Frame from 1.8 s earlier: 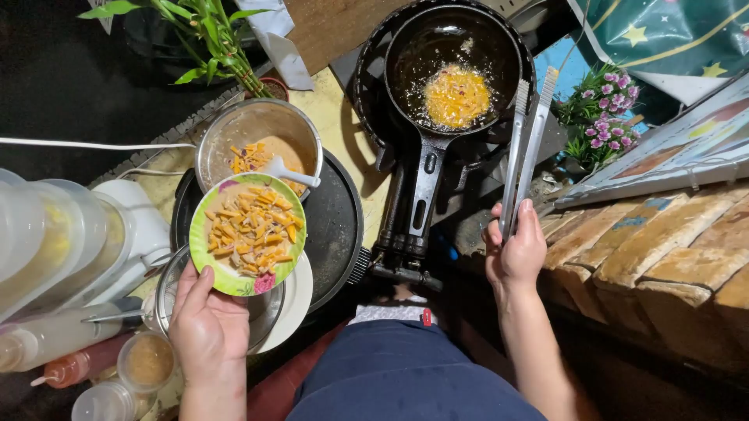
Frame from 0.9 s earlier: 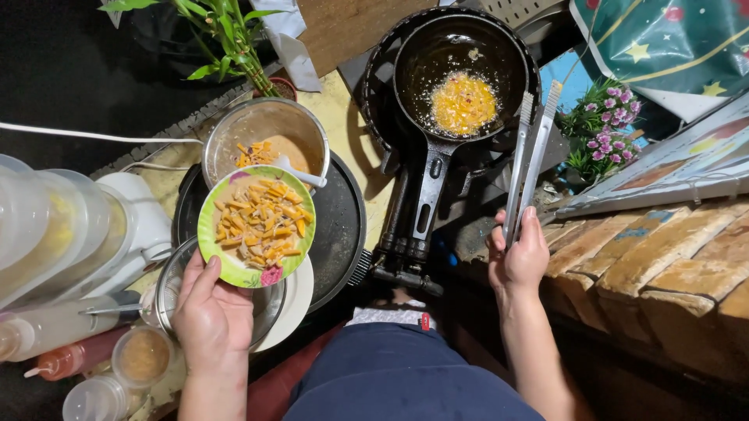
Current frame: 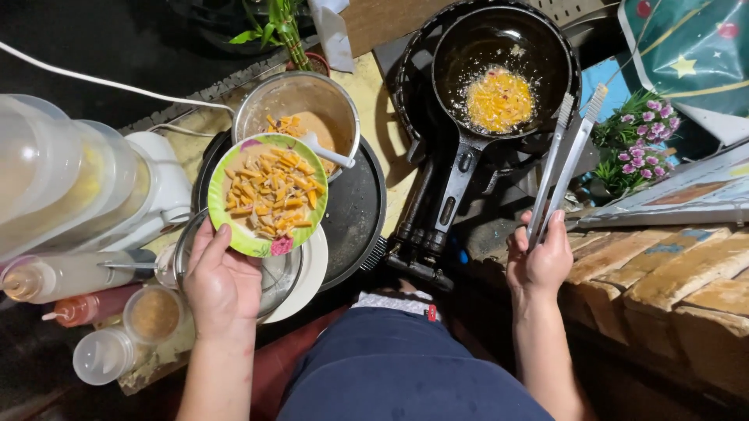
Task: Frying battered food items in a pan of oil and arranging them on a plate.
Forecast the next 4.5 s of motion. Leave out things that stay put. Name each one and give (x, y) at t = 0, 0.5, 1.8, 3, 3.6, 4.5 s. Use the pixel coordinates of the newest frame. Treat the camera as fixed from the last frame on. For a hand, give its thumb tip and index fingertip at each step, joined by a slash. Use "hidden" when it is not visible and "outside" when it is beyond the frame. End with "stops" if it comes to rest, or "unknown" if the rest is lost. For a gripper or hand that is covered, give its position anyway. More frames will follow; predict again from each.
small green floral plate: (268, 195) (269, 200) (236, 216) (181, 291) (183, 282) (211, 243)
metal tongs: (562, 164) (566, 167) (521, 136) (294, 164) (338, 145) (338, 145)
white plastic rice paddle: (324, 151) (324, 151) (324, 151) (324, 151) (308, 153) (393, 99)
portion of battered orange vegetable strips: (273, 191) (274, 196) (240, 210) (183, 286) (188, 275) (215, 237)
left hand: (223, 223)/(214, 202) (223, 228)/(216, 208) (187, 249)/(183, 228) (142, 340)/(132, 319) (147, 327)/(138, 297) (174, 282)/(173, 245)
right hand: (564, 213)/(545, 213) (567, 215)/(546, 216) (532, 199)/(520, 198) (340, 176)/(328, 150) (313, 180)/(316, 175) (473, 111)/(461, 108)

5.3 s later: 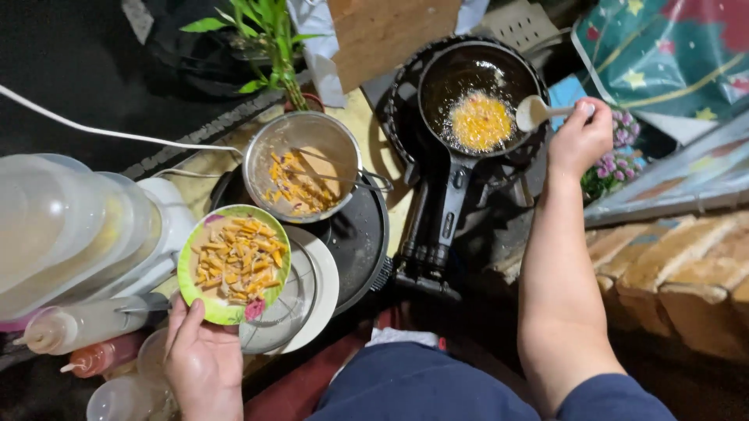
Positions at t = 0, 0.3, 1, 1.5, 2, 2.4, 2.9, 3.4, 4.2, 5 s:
small green floral plate: (234, 264) (233, 267) (236, 264) (232, 271) (244, 260) (247, 258) (239, 260) (239, 254) (243, 258) (284, 254)
white plastic rice paddle: (548, 112) (539, 114) (544, 111) (542, 94) (496, 115) (482, 133) (476, 142) (514, 132) (522, 120) (498, 130)
portion of battered orange vegetable strips: (239, 258) (238, 261) (240, 258) (237, 265) (249, 255) (251, 252) (244, 254) (243, 249) (247, 253) (287, 250)
left hand: (202, 303)/(192, 272) (202, 305)/(191, 274) (207, 302)/(195, 271) (204, 308)/(191, 280) (214, 297)/(205, 268) (217, 294)/(209, 264) (209, 298)/(198, 266) (210, 293)/(201, 261) (209, 297)/(202, 263) (239, 289)/(231, 265)
right hand: (590, 105)/(582, 103) (578, 102)/(570, 101) (594, 102)/(581, 98) (584, 75)/(574, 75) (546, 114)/(544, 115) (512, 132)/(516, 134) (492, 137)/(499, 137) (550, 122)/(554, 130) (564, 147)/(563, 149) (520, 186)/(525, 186)

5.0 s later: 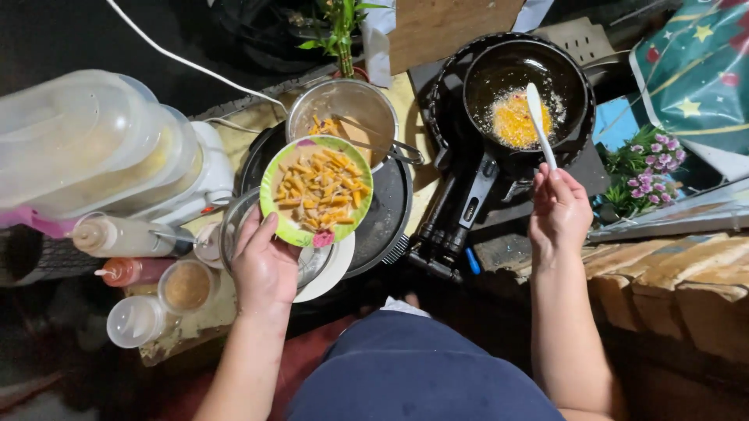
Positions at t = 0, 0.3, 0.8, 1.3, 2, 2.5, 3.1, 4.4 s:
small green floral plate: (316, 191) (305, 204) (314, 202) (263, 213) (257, 221) (272, 213) (265, 214) (419, 117)
white plastic rice paddle: (540, 122) (537, 124) (513, 132) (396, 123) (342, 162) (355, 164) (338, 174) (545, 231)
portion of battered orange vegetable strips: (320, 187) (308, 201) (318, 199) (267, 210) (262, 217) (277, 209) (269, 210) (424, 116)
left hand: (272, 211)/(266, 191) (263, 226)/(256, 205) (277, 226)/(273, 200) (229, 245)/(221, 218) (225, 254)/(216, 229) (241, 244)/(232, 218) (235, 248)/(225, 221) (375, 121)/(370, 104)
right hand: (553, 172)/(558, 174) (545, 173)/(554, 177) (528, 180)/(529, 177) (435, 169)/(439, 161) (355, 200)/(356, 179) (359, 197)/(361, 190) (380, 207)/(386, 207) (513, 287)/(516, 264)

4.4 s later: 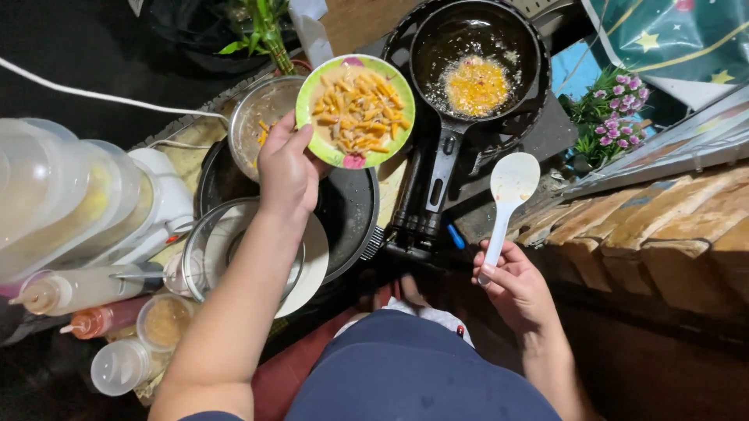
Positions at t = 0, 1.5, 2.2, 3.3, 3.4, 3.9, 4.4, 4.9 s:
small green floral plate: (355, 111) (453, 2) (453, 5) outside outside outside outside outside
white plastic rice paddle: (507, 205) (493, 214) (485, 220) (479, 226) (478, 226) (475, 225) stops
portion of battered orange vegetable strips: (358, 110) (440, 13) (443, 20) (451, 44) (452, 48) stops
left hand: (308, 124)/(301, 106) (403, 19)/outside (407, 20)/(411, 3) (416, 10)/outside (419, 5)/outside outside outside (390, 0)/outside
right hand: (484, 268)/(484, 243) (481, 275)/(480, 256) (480, 280)/(476, 262) (478, 286)/(474, 266) stops

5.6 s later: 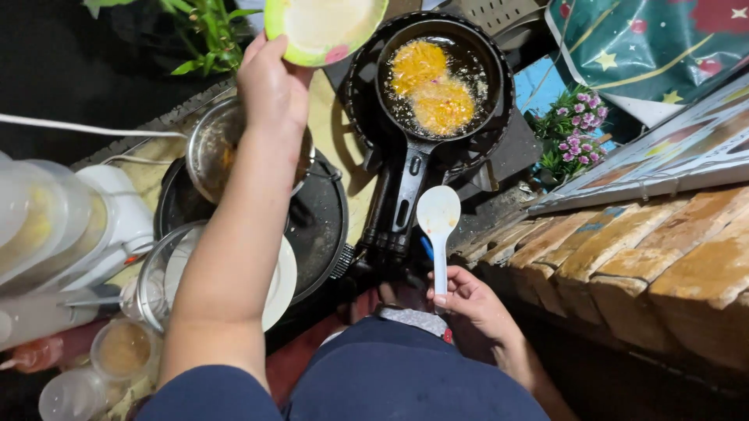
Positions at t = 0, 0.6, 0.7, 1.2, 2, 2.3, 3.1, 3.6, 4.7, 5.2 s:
small green floral plate: (325, 21) (196, 198) (191, 203) (207, 275) (214, 284) (227, 277) stops
metal tongs: (325, 171) (325, 171) (325, 171) (325, 171) (325, 171) (325, 171) (284, 157) (303, 163) (329, 164) (339, 172)
white plastic rice paddle: (439, 232) (382, 243) (375, 245) (373, 245) (354, 240) (346, 231) (207, 185) hidden (228, 135) (238, 157)
left hand: (285, 40)/(276, 20) (157, 231)/(143, 222) (156, 236)/(141, 227) (166, 302)/(156, 289) (203, 297)/(167, 289) (214, 295)/(185, 280) (197, 233)/(193, 220) (216, 173)/(226, 177) (212, 152)/(216, 159) (221, 183)/(219, 175)
right hand: (435, 299)/(432, 279) (392, 312)/(388, 287) (386, 314)/(382, 290) (384, 314)/(380, 290) (372, 305)/(367, 284) (360, 302)/(356, 279) (309, 194)/(303, 159) (331, 190)/(327, 191) (357, 211)/(355, 194) (387, 214)/(370, 210)

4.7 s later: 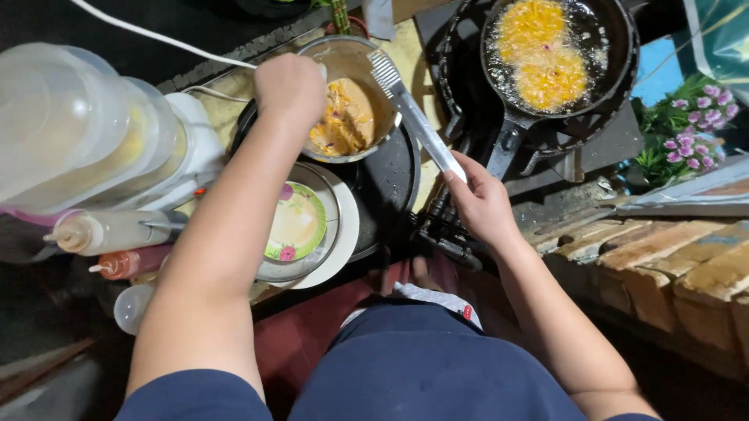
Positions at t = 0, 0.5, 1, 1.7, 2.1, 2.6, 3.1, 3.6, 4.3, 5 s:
metal tongs: (419, 119) (432, 129) (444, 134) (448, 151) (506, 214) (504, 242) (507, 237) stops
white plastic rice paddle: (321, 72) (331, 97) (320, 110) (326, 111) (389, 83) (527, 64) (532, 79) (536, 86) (548, 85) (567, 87)
left hand: (303, 89)/(305, 97) (311, 122)/(308, 113) (296, 138)/(296, 131) (299, 144)/(300, 134) (353, 112)/(351, 104) (505, 70)/(502, 60) (492, 67)/(497, 80) (508, 78)/(505, 88) (530, 84)/(515, 90) (550, 86)/(532, 91)
right hand: (449, 173)/(446, 155) (485, 180)/(462, 174) (498, 198)/(475, 184) (489, 213)/(478, 194) (551, 286)/(536, 262) (551, 307)/(538, 283) (556, 296)/(542, 272) (564, 293)/(547, 270) stops

